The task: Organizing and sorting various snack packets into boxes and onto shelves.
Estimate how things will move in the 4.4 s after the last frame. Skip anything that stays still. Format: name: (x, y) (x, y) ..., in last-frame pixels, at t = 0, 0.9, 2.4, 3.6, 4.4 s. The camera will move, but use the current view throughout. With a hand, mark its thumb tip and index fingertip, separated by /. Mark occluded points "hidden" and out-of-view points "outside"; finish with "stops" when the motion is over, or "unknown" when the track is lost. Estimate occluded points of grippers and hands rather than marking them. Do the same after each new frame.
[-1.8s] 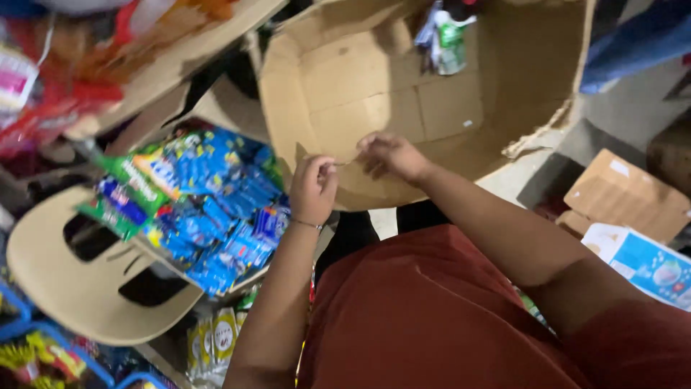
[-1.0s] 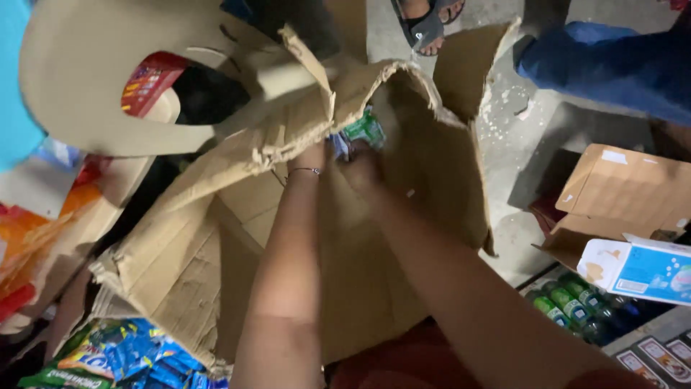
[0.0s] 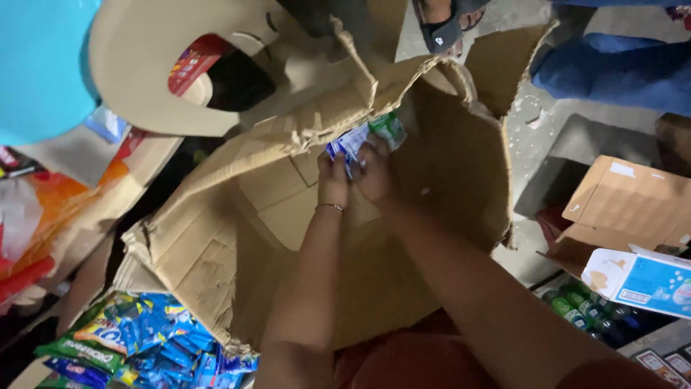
blue and white sachet stack: (349, 145) (284, 264) (221, 377) hidden hidden
green and white pouch: (388, 129) (388, 129) (388, 129) (377, 127) (368, 135)
left hand: (338, 155)/(333, 148) (305, 279)/(267, 257) (240, 373)/(209, 363) (321, 207)/(312, 191) (378, 136)/(371, 131)
right hand: (354, 162)/(359, 149) (302, 251)/(307, 208) (239, 370)/(232, 357) (387, 156)/(393, 141) (370, 115)/(370, 99)

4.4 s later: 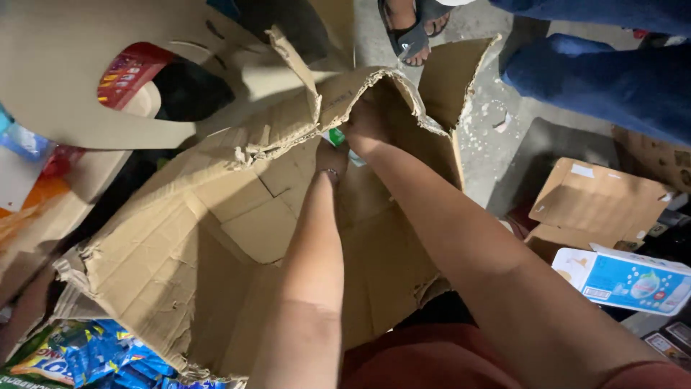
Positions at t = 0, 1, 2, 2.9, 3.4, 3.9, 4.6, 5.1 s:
green and white pouch: (338, 137) (209, 309) outside outside outside outside stops
brown sauce bottle with red cap: hidden (198, 335) outside outside outside outside stops
left hand: (347, 139)/(340, 133) (189, 344)/(188, 314) outside outside outside outside outside outside
right hand: (336, 118)/(336, 102) (171, 353)/(174, 330) outside outside outside outside outside outside

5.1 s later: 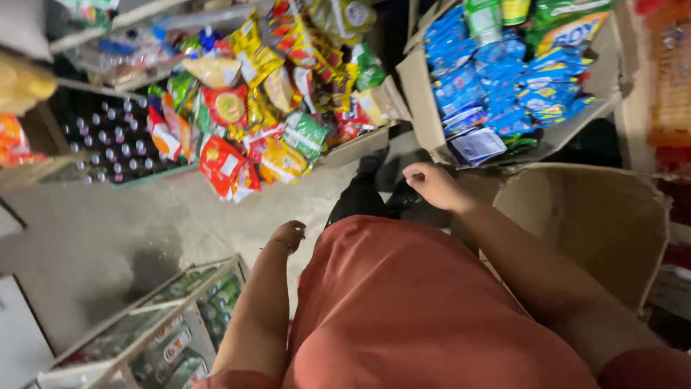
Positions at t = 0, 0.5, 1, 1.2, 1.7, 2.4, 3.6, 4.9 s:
yellow-orange noodle packet: (284, 161) (284, 161) (279, 158) (275, 159) (278, 171) hidden (609, 236) (571, 179)
green pancit canton packet: (306, 134) (306, 134) (300, 133) (290, 132) (264, 153) (253, 147) (589, 239) (553, 189)
left hand: (304, 234)/(306, 224) (294, 204)/(291, 199) (292, 163)/(282, 168) (292, 151)/(269, 170) (268, 172)/(274, 168) (232, 138)/(255, 133) (543, 220)/(539, 202) (526, 211)/(534, 208)
right hand: (408, 180)/(406, 175) (333, 158)/(337, 145) (307, 137)/(326, 120) (295, 148)/(302, 134) (277, 165)/(276, 146) (253, 149)/(270, 124) (579, 250)/(616, 246) (538, 251)/(562, 240)

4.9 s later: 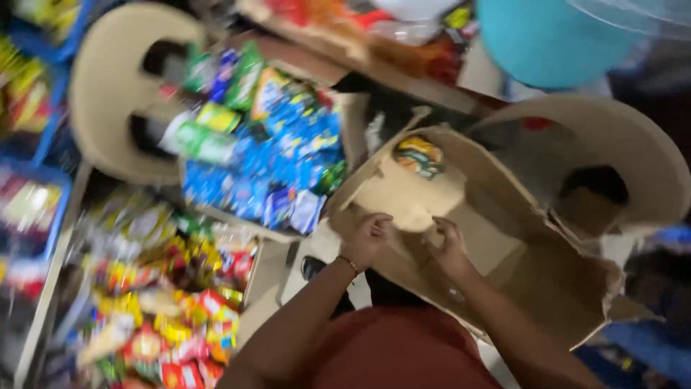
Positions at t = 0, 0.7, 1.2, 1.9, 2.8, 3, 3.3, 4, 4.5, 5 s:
red Spicy Seafood Curls bag: (184, 375) (184, 375) (184, 375) (182, 388) outside outside outside (180, 358) (364, 253) (393, 203)
red and white cracker packet: (206, 383) (206, 383) (206, 383) (221, 380) outside outside hidden hidden hidden hidden
left hand: (382, 229)/(388, 218) (281, 324)/(276, 314) (224, 374)/(224, 369) (213, 388)/(228, 376) outside outside outside outside/(152, 364) (332, 281)/(320, 252) (377, 199)/(346, 195)
right hand: (426, 245)/(435, 216) (269, 298)/(251, 278) (207, 353)/(201, 347) outside outside outside outside outside/(163, 349) (365, 263)/(372, 247) (394, 202)/(387, 203)

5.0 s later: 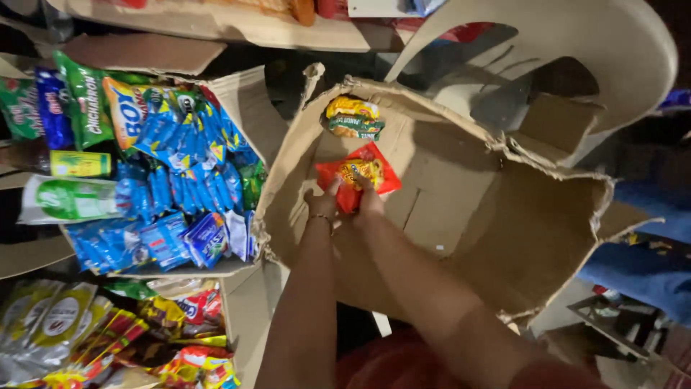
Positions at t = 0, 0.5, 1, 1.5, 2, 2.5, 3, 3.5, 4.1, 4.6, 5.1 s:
red Spicy Seafood Curls bag: (358, 175) (355, 142) (352, 137) (335, 133) (342, 149) stops
red and white cracker packet: hidden hidden (350, 154) (348, 153) (337, 163) stops
red and yellow noodle packets: outside outside outside outside outside outside outside outside outside outside (262, 322)
left hand: (338, 178)/(305, 185) (313, 137)/(330, 142) (332, 141)/(316, 150) (336, 152)/(323, 149) (348, 220)/(349, 209) (257, 380)/(258, 376) outside outside outside outside (257, 331)/(229, 298)
right hand: (358, 176)/(351, 177) (356, 130)/(341, 144) (349, 152)/(362, 139) (346, 141)/(342, 130) (367, 248)/(360, 220) (281, 349)/(299, 339) outside outside outside outside (270, 334)/(278, 294)

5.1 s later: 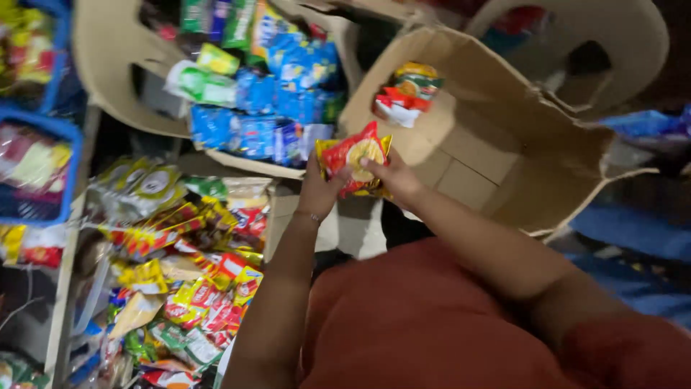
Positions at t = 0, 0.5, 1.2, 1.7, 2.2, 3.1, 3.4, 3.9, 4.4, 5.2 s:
red and yellow noodle packets: (355, 160) (388, 157) (388, 114) (385, 123) (385, 123) hidden hidden hidden hidden hidden
red and yellow Papa ketchup pouches: (219, 316) (219, 316) (219, 316) (219, 316) (219, 316) (219, 316) (219, 316) (204, 306) (217, 289) (212, 366)
yellow UFC ketchup pouch: (246, 285) (246, 285) (246, 285) (246, 285) (246, 285) (246, 285) (246, 285) (246, 285) (252, 282) (185, 379)
left hand: (349, 168)/(330, 146) (379, 139)/(362, 135) (377, 118)/(372, 116) (374, 128)/(362, 119) (366, 189)/(371, 187) (266, 355)/(259, 350) (241, 367)/(240, 363) (193, 330)/(179, 329) (196, 299)/(185, 303) outside/(165, 382)
right hand: (363, 164)/(366, 150) (398, 135)/(386, 147) (426, 100)/(399, 109) (426, 126)/(425, 137) (431, 146)/(424, 153) (272, 290)/(269, 284) (248, 304)/(252, 297) (226, 301)/(230, 309) (264, 285)/(271, 276) (161, 367)/(167, 359)

